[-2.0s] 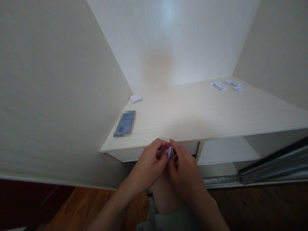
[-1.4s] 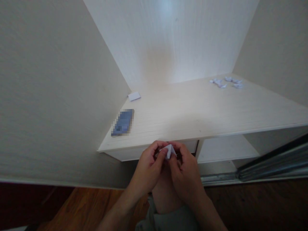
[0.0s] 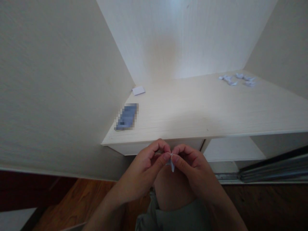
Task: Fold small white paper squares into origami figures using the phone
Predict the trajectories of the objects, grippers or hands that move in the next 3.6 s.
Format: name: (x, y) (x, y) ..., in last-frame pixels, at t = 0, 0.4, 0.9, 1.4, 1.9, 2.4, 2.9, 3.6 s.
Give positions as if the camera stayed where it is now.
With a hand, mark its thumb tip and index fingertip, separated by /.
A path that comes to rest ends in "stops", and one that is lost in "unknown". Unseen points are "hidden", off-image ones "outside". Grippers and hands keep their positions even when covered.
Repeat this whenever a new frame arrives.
small white folded paper: (172, 162) (172, 164) (175, 167) (176, 169) (175, 171) (175, 172) (174, 172) (177, 158)
left hand: (171, 154)/(170, 158) (172, 152)/(171, 158) (173, 155)/(174, 161) (170, 164)/(175, 165) (169, 181)/(179, 179) (168, 189)/(173, 187) (167, 184)/(172, 185) (172, 173)/(175, 171)
right hand: (172, 155)/(173, 161) (171, 155)/(173, 161) (176, 156)/(177, 163) (179, 160)/(175, 161) (180, 180)/(175, 177) (182, 185)/(175, 179) (183, 188)/(174, 185) (184, 171)/(181, 168)

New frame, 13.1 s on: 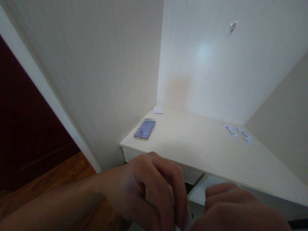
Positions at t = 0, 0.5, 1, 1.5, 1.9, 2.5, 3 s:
small white folded paper: (179, 228) (180, 229) outside (198, 196) (201, 181) (199, 177) (198, 199)
left hand: outside outside outside (190, 203)/(190, 195) (198, 191)/(193, 185) (200, 181)/(191, 184) (183, 195)/(192, 198)

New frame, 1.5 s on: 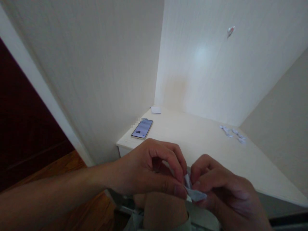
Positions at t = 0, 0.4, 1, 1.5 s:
small white folded paper: (193, 192) (196, 178) (194, 175) (193, 196)
left hand: (186, 199)/(185, 191) (193, 187)/(189, 182) (195, 179)/(187, 181) (178, 192)/(187, 195)
right hand: (194, 200)/(194, 201) (202, 182)/(199, 179) (194, 178)/(192, 182) (202, 197)/(199, 208)

